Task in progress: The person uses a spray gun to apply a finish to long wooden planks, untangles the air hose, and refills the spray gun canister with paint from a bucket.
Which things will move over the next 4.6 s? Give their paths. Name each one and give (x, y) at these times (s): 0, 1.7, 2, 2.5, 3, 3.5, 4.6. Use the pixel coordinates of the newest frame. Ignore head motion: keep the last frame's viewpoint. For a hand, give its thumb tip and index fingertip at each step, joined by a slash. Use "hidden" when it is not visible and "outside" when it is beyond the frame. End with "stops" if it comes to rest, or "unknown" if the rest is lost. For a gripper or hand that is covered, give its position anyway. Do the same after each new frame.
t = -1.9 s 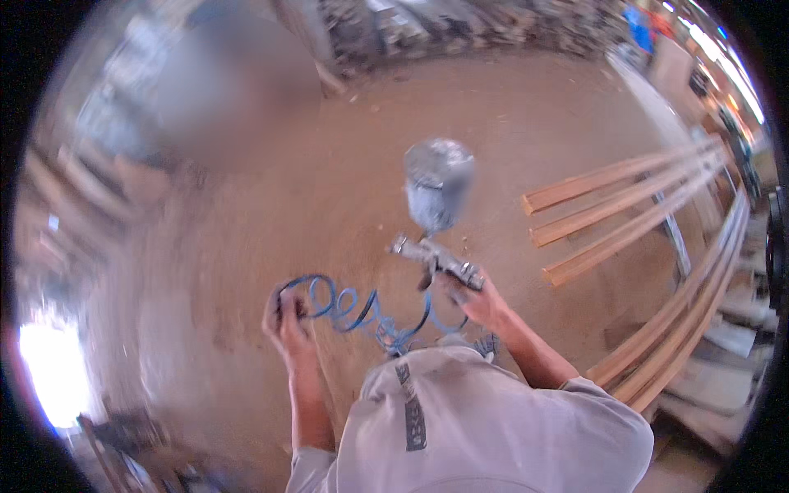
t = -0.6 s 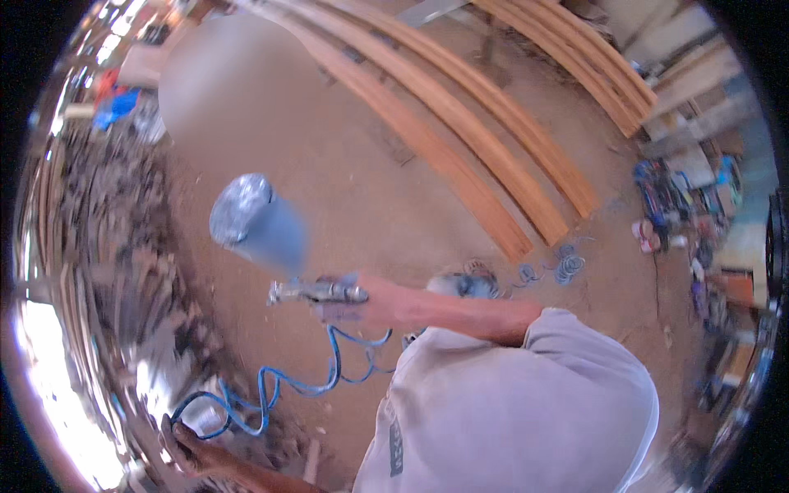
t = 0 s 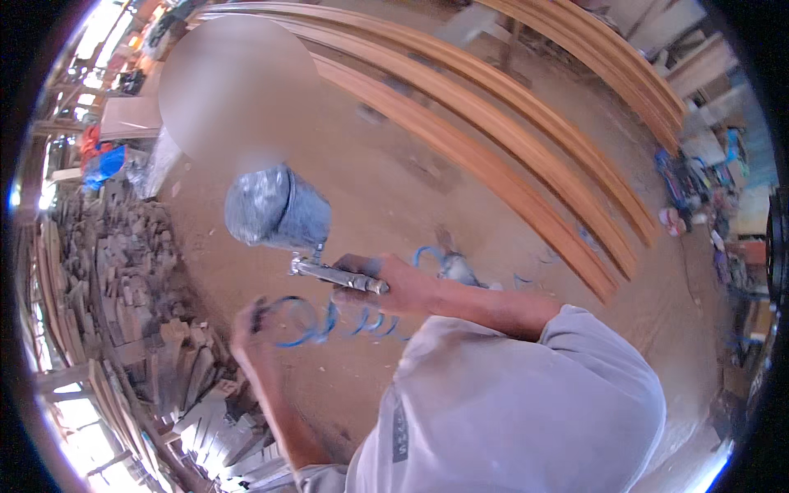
metal spray gun with canister: (302, 234) (309, 267) (356, 294) (504, 322) (436, 360) (496, 348) (410, 434)
blue coiled air hose: (323, 324) (532, 291) (511, 293) (543, 319) (500, 317) (533, 366) (583, 276)
left hand: (264, 315)/(250, 301) (306, 324)/(322, 306) (354, 332)/(368, 324) (495, 356)/(496, 334) (422, 381)/(440, 353) (481, 389)/(485, 350) (399, 451)/(397, 405)
right hand: (342, 298)/(338, 278) (516, 317)/(533, 317) (490, 314)/(501, 310) (384, 453)/(391, 434) (363, 439)/(371, 421) (395, 468)/(404, 453) (590, 274)/(574, 278)

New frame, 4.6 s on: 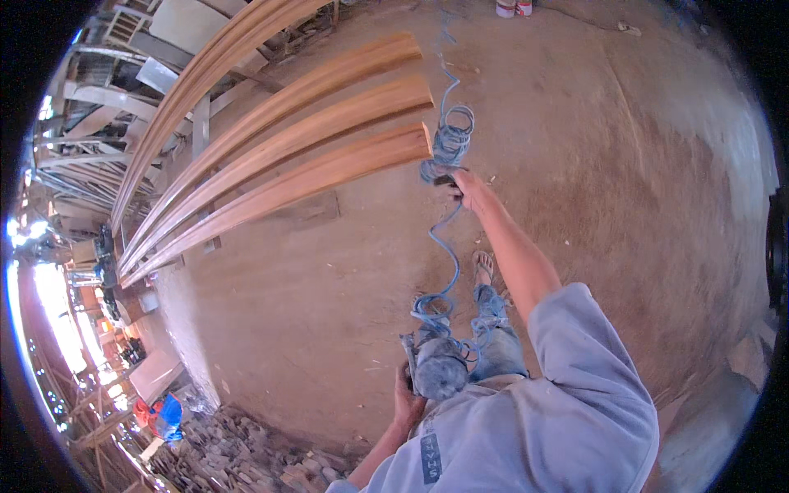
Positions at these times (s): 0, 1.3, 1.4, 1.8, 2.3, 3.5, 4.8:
metal spray gun with canister: (434, 366) (443, 299) (458, 304) (479, 310) (430, 311) (373, 347) (379, 359)
blue coiled air hose: (446, 173) (458, 245) (470, 245) (501, 241) (536, 200) (467, 230) (451, 239)
left hand: (435, 381)/(411, 356) (449, 319)/(424, 300) (461, 324)/(435, 306) (476, 332)/(453, 313) (439, 339)/(414, 314) (370, 361)/(361, 341) (392, 373)/(377, 357)
right hand: (446, 168)/(444, 179) (409, 231)/(406, 220) (419, 250)/(415, 241) (480, 250)/(477, 247) (564, 200)/(551, 200) (499, 284)/(492, 266) (468, 280)/(470, 256)

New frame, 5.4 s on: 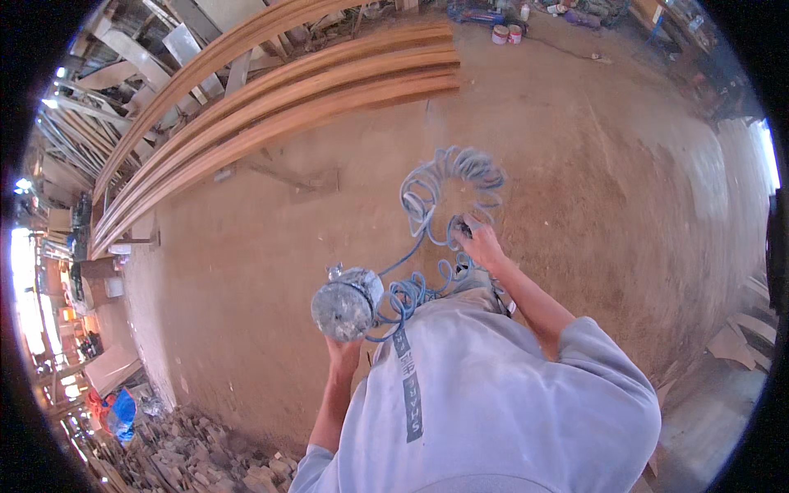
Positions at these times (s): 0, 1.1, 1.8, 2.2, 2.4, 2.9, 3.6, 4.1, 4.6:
metal spray gun with canister: (345, 304) (333, 311) (358, 350) (344, 337) (364, 317) (335, 321) (362, 316) (361, 313) (365, 307)
blue coiled air hose: (441, 195) (466, 158) (360, 190) (450, 173) (466, 172) (424, 192) (450, 196) (462, 212) (464, 173)
left hand: (363, 324)/(355, 309) (356, 336)/(344, 316) (375, 351)/(358, 336) (371, 341)/(355, 327) (380, 329)/(364, 312) (357, 337)/(338, 318) (366, 334)/(351, 313) (365, 337)/(350, 311) (357, 331)/(348, 298)
right hand: (456, 233)/(458, 221) (530, 149)/(529, 138) (330, 158)/(315, 153) (493, 149)/(493, 148) (519, 185)/(520, 182) (413, 209)/(401, 211) (442, 228)/(445, 227) (468, 239)/(482, 222) (473, 219)/(496, 198)

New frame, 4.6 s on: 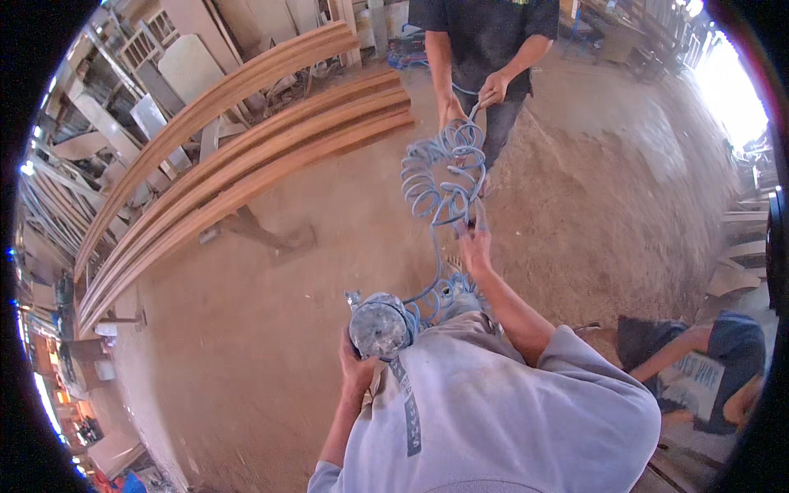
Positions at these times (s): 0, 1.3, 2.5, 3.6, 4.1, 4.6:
metal spray gun with canister: (381, 327) (377, 322) (372, 322) (375, 334) (368, 334) (354, 331)
blue coiled air hose: (444, 185) (446, 166) (478, 121) (446, 157) (442, 165) (465, 122)
left hand: (378, 352)/(362, 322) (374, 348)/(357, 318) (373, 347)/(357, 322) (376, 359)/(358, 333) (375, 363)/(352, 332) (363, 363)/(349, 336)
right hand: (461, 223)/(476, 200) (466, 204)/(462, 196) (478, 141)/(484, 132) (480, 161)/(479, 167) (490, 136)/(484, 131) (490, 124)/(490, 110)

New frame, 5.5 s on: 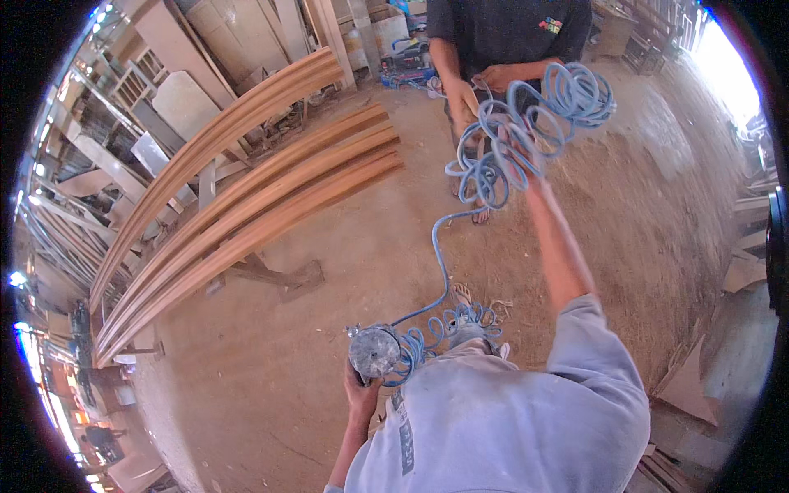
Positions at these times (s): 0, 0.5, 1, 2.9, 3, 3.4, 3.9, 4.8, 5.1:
metal spray gun with canister: (374, 351) (382, 350) (379, 356) (374, 346) (373, 344) (374, 341) (376, 341) (385, 342) (411, 327)
blue coiled air hose: (503, 150) (420, 149) (450, 175) (437, 143) (437, 142) (454, 154) (474, 161) (492, 153) (499, 142)
left hand: (379, 377)/(359, 353) (388, 373)/(370, 352) (389, 381)/(371, 360) (383, 373)/(368, 352) (382, 373)/(367, 352) (381, 370)/(366, 347) (381, 369)/(368, 347) (383, 369)/(368, 346) (400, 355)/(387, 331)
right hand: (489, 137)/(490, 126) (438, 111)/(434, 106) (455, 143)/(455, 132) (450, 158)/(450, 155) (451, 157)/(452, 153) (471, 139)/(465, 143) (494, 139)/(489, 144) (524, 173)/(518, 175) (522, 135)/(517, 139)

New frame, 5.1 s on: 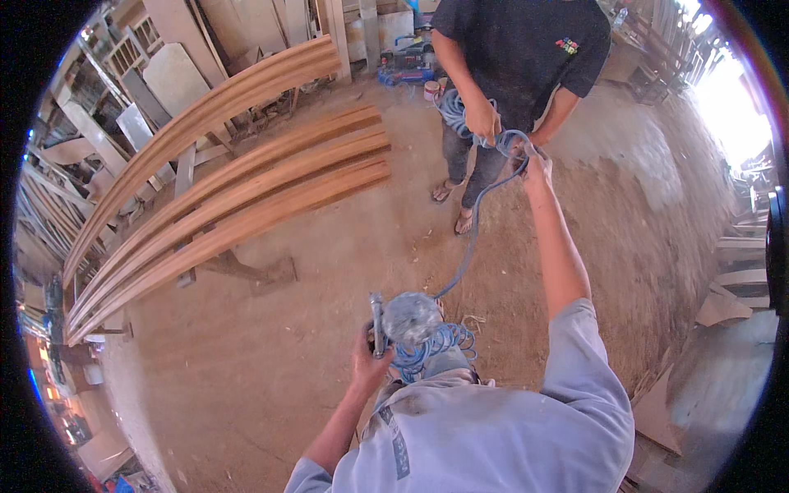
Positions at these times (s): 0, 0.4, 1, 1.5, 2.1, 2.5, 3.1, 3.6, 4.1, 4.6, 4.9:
metal spray gun with canister: (403, 320) (415, 293) (389, 309) (382, 315) (376, 320) (369, 341) (369, 338) (375, 331) stops
blue coiled air hose: (503, 145) (489, 132) (509, 179) (498, 202) (498, 228) (489, 236) (478, 240) (498, 234) (525, 236) (527, 239) (520, 239)
left hand: (390, 349)/(378, 324) (400, 321)/(389, 296) (380, 339)/(369, 317) (375, 343)/(363, 323) (369, 352)/(360, 334) (366, 371)/(357, 357) (367, 370)/(356, 354) (371, 361)/(360, 343) stops
right hand: (526, 141)/(520, 145) (521, 137)/(517, 142) (526, 206)/(519, 211) (518, 244)/(510, 246) (517, 275)/(508, 274) (508, 278)/(499, 279) (497, 282)/(487, 282) (518, 283)/(509, 281) (529, 280)/(520, 279) stops

